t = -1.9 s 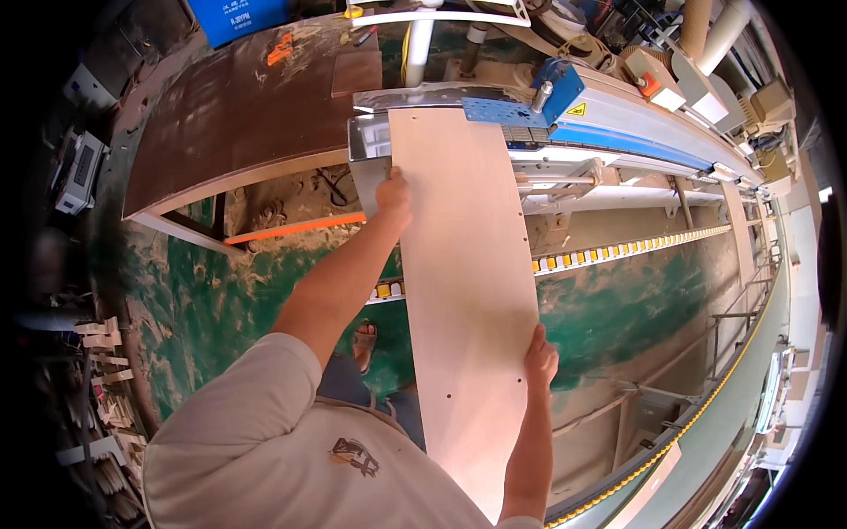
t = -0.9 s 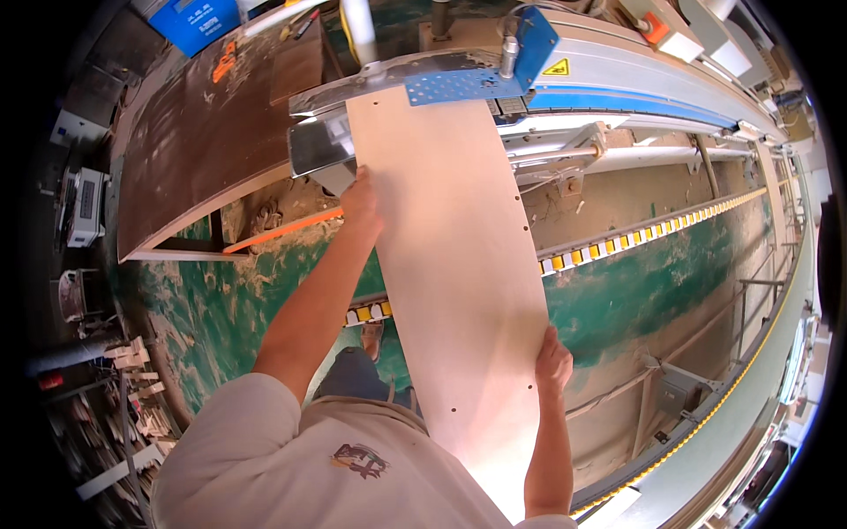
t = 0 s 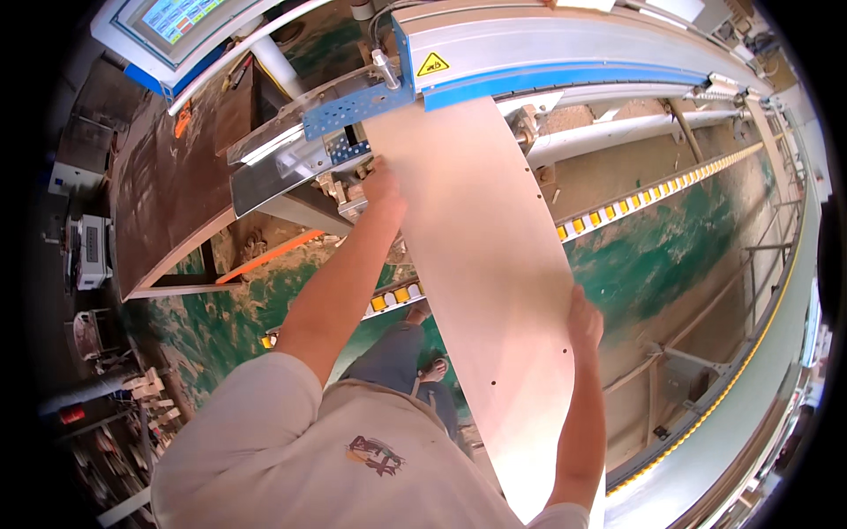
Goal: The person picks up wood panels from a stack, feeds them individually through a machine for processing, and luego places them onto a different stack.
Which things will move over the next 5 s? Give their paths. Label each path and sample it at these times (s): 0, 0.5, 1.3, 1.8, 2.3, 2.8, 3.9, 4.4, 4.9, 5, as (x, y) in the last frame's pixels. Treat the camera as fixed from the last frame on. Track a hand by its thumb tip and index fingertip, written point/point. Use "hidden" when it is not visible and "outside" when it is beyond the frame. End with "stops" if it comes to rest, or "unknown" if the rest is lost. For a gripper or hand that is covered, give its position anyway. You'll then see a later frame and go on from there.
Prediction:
long wood panel with edge holes: (500, 298) (569, 311) (774, 281) stops
left hand: (379, 156)/(388, 168) (449, 131)/(466, 129) outside outside outside outside (261, 505)/(267, 499) outside outside outside
right hand: (577, 289)/(573, 306) (587, 458)/(592, 458) outside outside outside outside (225, 506)/(224, 493) (204, 488)/(204, 479) (219, 498)/(217, 486) (218, 500)/(217, 488)

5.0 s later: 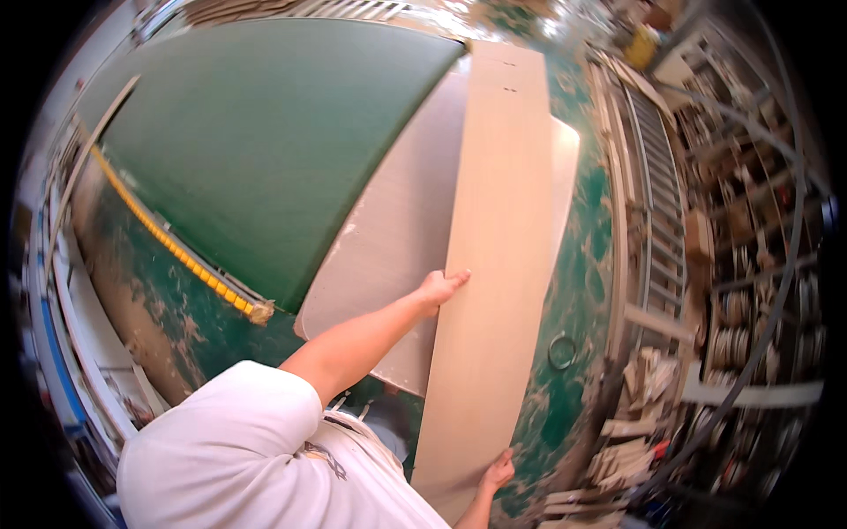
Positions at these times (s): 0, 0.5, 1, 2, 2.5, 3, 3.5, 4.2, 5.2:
long wood panel with white label: (496, 278) (317, 186) (123, 306) (99, 384) (109, 388) (96, 431) (94, 443) (85, 431) (68, 385)
left hand: (466, 268)/(457, 275) (259, 219)/(280, 221) (125, 330)/(136, 324) (139, 399)/(151, 395) (134, 385)/(149, 383) (138, 481)/(144, 473) (135, 481)/(139, 473) (132, 473)/(133, 465) (108, 441)/(111, 434)
right hand: (510, 448)/(500, 454) (500, 413)/(503, 408) (272, 264)/(317, 259) (146, 248)/(159, 236) (140, 242)/(148, 231) (96, 382)/(95, 380) (103, 424)/(110, 411) (99, 415)/(108, 405) (83, 385)/(91, 377)

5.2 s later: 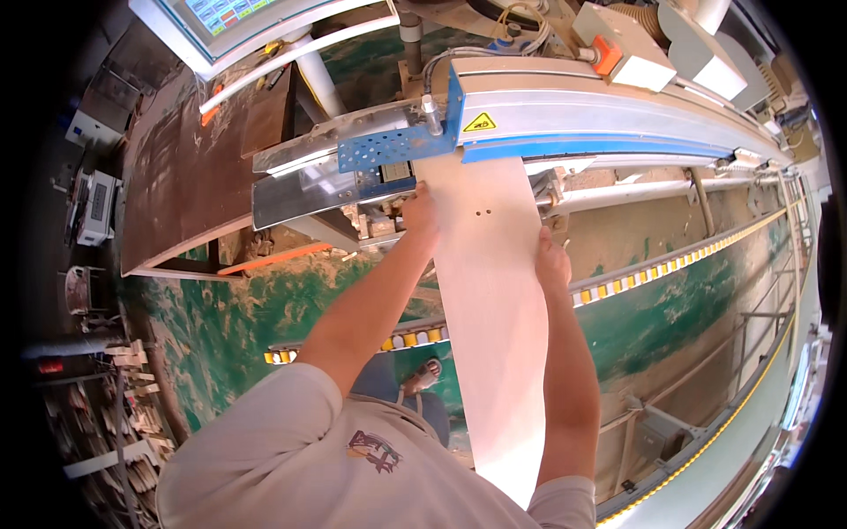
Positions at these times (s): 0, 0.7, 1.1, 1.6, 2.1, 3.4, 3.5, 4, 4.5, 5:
long wood panel with white label: (498, 344) (608, 415) outside stops
left hand: (419, 183)/(430, 197) (523, 249)/(526, 259) (552, 470)/(560, 469) (335, 387)/(336, 375) (276, 431)/(281, 428) (223, 457)/(225, 452) (221, 453)/(223, 450) (214, 453)/(215, 452) (215, 454)/(218, 454) (221, 457)/(223, 454)
right hand: (543, 231)/(541, 251) (559, 471)/(557, 463) (489, 431)/(487, 424) (391, 509)/(376, 484) (325, 502)/(330, 501) outside outside outside outside outside

